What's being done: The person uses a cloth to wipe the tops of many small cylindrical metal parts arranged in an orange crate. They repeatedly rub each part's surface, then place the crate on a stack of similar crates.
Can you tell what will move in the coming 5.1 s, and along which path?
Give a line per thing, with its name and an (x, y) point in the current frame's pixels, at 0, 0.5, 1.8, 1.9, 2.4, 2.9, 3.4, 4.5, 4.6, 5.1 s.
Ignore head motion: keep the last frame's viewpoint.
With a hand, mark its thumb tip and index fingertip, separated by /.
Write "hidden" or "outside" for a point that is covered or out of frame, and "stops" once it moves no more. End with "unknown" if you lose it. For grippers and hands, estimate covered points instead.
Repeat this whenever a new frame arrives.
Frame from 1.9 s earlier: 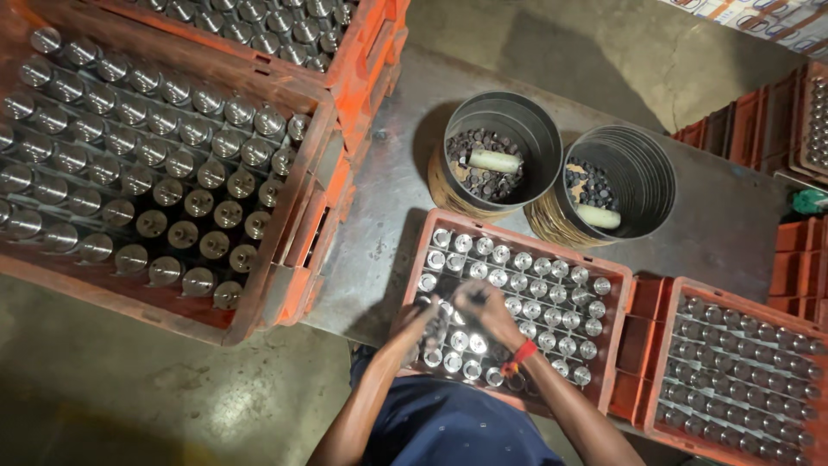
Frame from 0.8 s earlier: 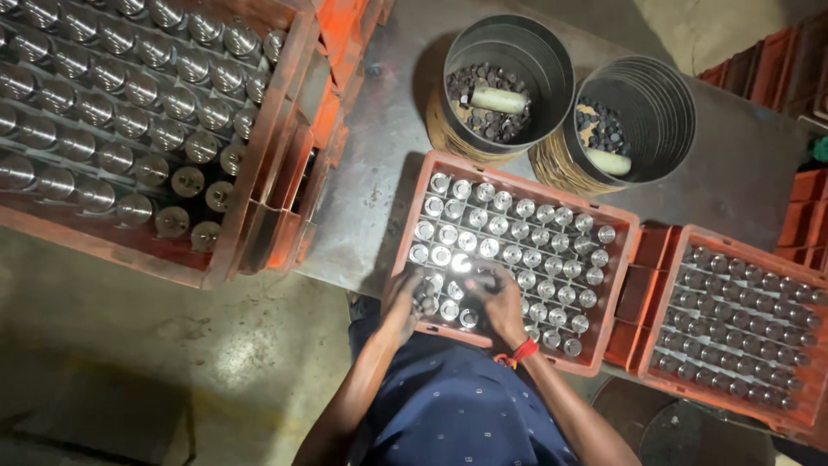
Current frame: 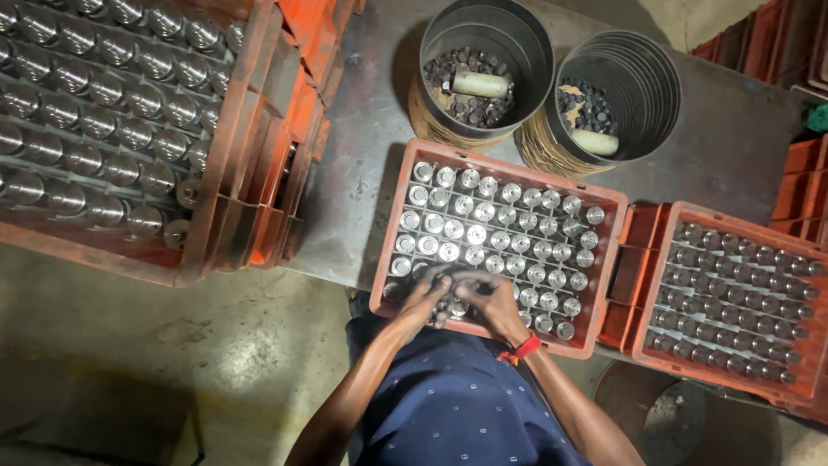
handful of small dark metal discs: (440, 306) (424, 293) (471, 302) (461, 295) (472, 297) (474, 298) (488, 303) (522, 303) (512, 294) (498, 294)
left hand: (447, 279)/(452, 272) (423, 266)/(434, 269) (476, 275)/(481, 286) (464, 272)/(473, 279) (473, 271)/(480, 275) (469, 277)/(478, 281) (496, 282)/(503, 273) (537, 286)/(529, 272) (530, 279)/(525, 277) (497, 272)/(499, 275)
right hand: (457, 290)/(455, 276) (463, 267)/(465, 262) (493, 289)/(490, 276) (509, 287)/(513, 273) (507, 278)/(509, 273) (538, 293)/(537, 286) (536, 281)/(535, 270) (534, 293)/(530, 283) (542, 294)/(544, 283) (571, 290)/(579, 286)

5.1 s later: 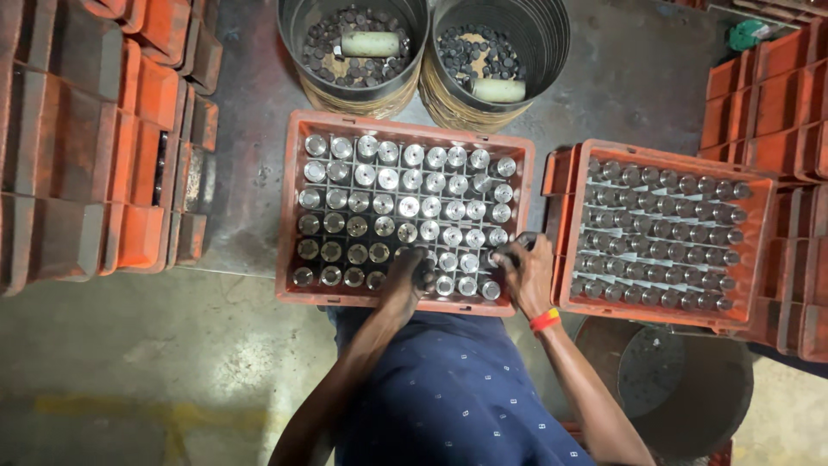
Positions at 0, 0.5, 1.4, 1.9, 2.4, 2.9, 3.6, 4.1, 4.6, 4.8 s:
handful of small dark metal discs: (423, 274) (419, 280) (344, 258) (353, 273) (356, 271) (347, 268) (361, 264) (353, 266) (364, 277) (366, 273)
left hand: (418, 253)/(422, 255) (409, 253)/(414, 246) (342, 241)/(354, 236) (345, 248)/(354, 249) (358, 243)/(364, 240) (313, 238)/(351, 232) (334, 234)/(361, 233) (348, 245)/(355, 242) (364, 257)/(358, 233) (371, 262)/(364, 244)
right hand: (494, 259)/(501, 253) (419, 269)/(417, 255) (362, 248)/(361, 231) (381, 215)/(384, 209) (365, 249)/(360, 242) (382, 186)/(388, 179) (358, 261)/(360, 251) (381, 153)/(389, 145) (370, 260)/(360, 254) (387, 261)/(388, 251)

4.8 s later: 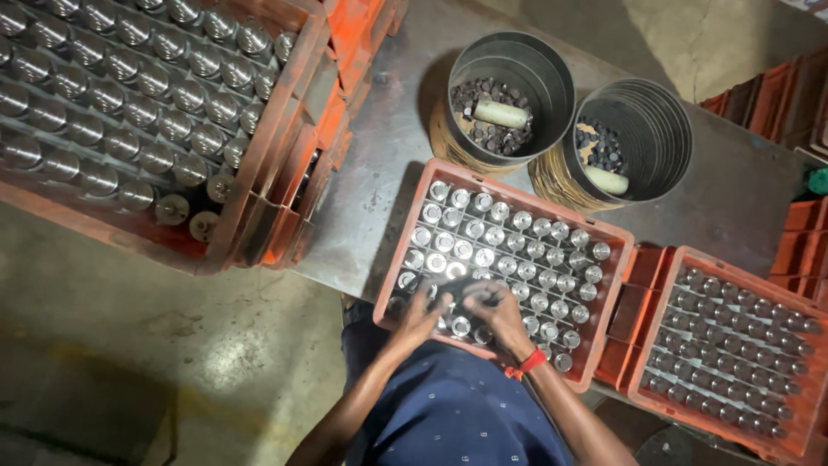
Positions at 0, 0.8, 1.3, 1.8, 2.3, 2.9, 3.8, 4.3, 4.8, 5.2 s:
handful of small dark metal discs: hidden hidden hidden hidden hidden (475, 145) (509, 110) (446, 305) (439, 294) (428, 306)
left hand: (449, 299)/(444, 279) (418, 264)/(410, 256) (448, 282)/(443, 269) (413, 264)/(405, 254) (410, 226)/(377, 220) (402, 225)/(373, 220) (400, 226)/(375, 220) (460, 285)/(473, 298) (434, 266)/(443, 273) (423, 279)/(427, 284)
right hand: (463, 301)/(464, 291) (478, 273)/(481, 268) (472, 286)/(473, 276) (479, 252)/(485, 247) (482, 136)/(486, 121) (471, 158)/(466, 145) (494, 95)/(497, 93) (438, 290)/(447, 288) (508, 251)/(513, 240) (484, 230)/(489, 223)

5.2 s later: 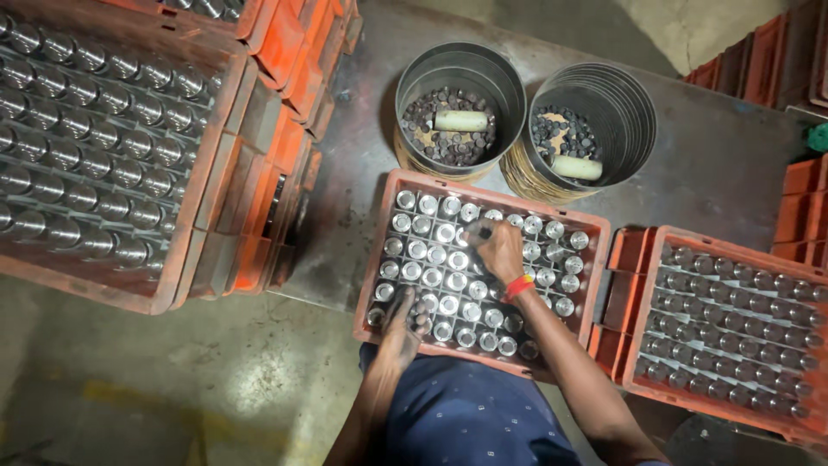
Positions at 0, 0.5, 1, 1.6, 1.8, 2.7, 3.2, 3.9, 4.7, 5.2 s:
handful of small dark metal discs: (418, 317) (425, 309) (420, 308) (437, 317) (436, 318) (441, 318) (453, 322) (429, 313) (434, 312) (446, 323)
left hand: (410, 291)/(415, 295) (421, 279)/(432, 281) (418, 279)/(426, 279) (430, 294)/(446, 292) (430, 293)/(438, 290) (435, 293)/(438, 293) (458, 296)/(458, 279) (434, 282)/(449, 278) (431, 285)/(438, 280) (450, 298)/(463, 291)
right hand: (466, 234)/(471, 227) (462, 263)/(465, 254) (476, 212)/(485, 206) (490, 308)/(492, 300) (477, 298)/(482, 292) (482, 269)/(486, 260) (466, 303)/(463, 300) (493, 237)/(497, 229) (494, 217)/(499, 214) (494, 312)/(496, 302)

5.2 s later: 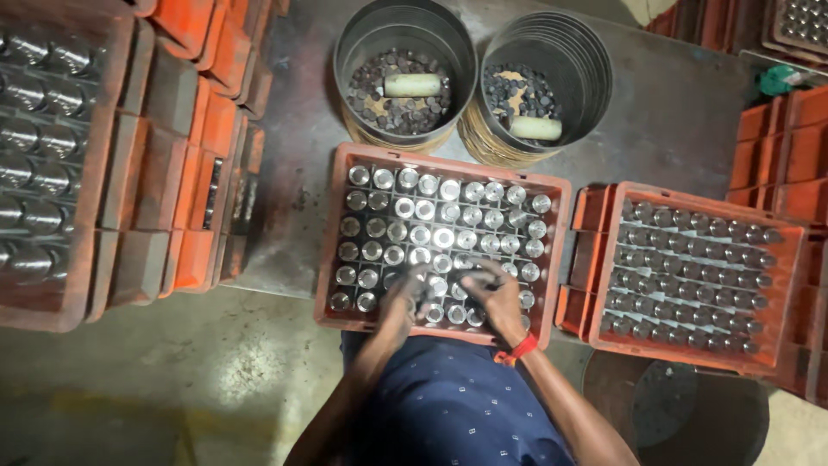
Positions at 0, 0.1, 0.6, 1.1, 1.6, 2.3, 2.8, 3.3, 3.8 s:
handful of small dark metal discs: (415, 298) (408, 287) (407, 287) (434, 289) (435, 290) hidden hidden hidden hidden
left hand: (417, 272)/(431, 263) (402, 266)/(422, 253) (373, 253)/(421, 237) (395, 259)/(444, 253) (388, 254)/(445, 250) (374, 252)/(432, 237) (367, 255)/(414, 240) (354, 261)/(401, 255) (353, 257)/(397, 246)
right hand: (464, 281)/(465, 271) (477, 273)/(480, 265) (457, 259)/(463, 252) (457, 276)/(457, 257) (484, 242)/(486, 233) (441, 292)/(436, 275) (471, 213)/(478, 204) (440, 102)/(445, 91) (415, 156)/(411, 142)

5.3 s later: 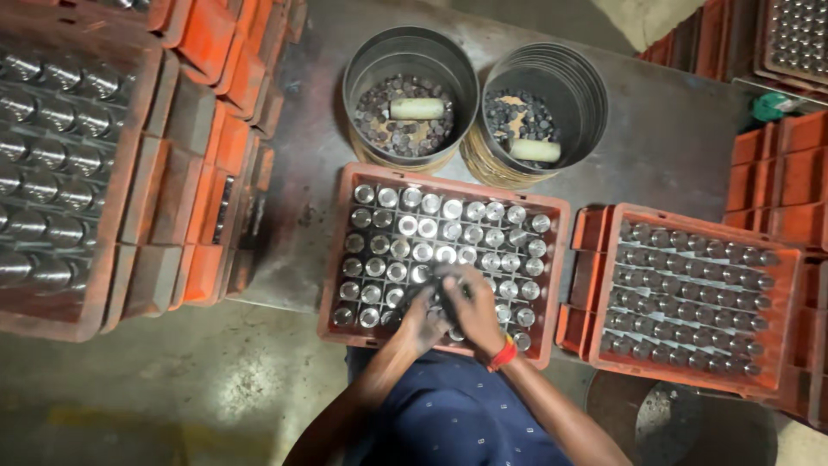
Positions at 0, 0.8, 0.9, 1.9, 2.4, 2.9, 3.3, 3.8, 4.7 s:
handful of small dark metal discs: (441, 306) (420, 302) (422, 299) (435, 316) (438, 305) (438, 309) (431, 310) (435, 311) (410, 315)
left hand: (432, 283)/(447, 284) (414, 275)/(425, 279) (417, 274)/(435, 273) (438, 293)/(450, 287) (433, 288)/(445, 289) (446, 289)/(450, 270) (427, 288)/(438, 281) (435, 286)/(444, 270) (409, 287)/(419, 292)
right hand: (449, 282)/(445, 275) (471, 206)/(481, 204) (477, 207)/(481, 202) (483, 280)/(485, 273) (496, 268)/(497, 260) (480, 273)/(478, 263) (490, 254)/(491, 246) (490, 235)/(492, 224) (502, 246)/(488, 222)

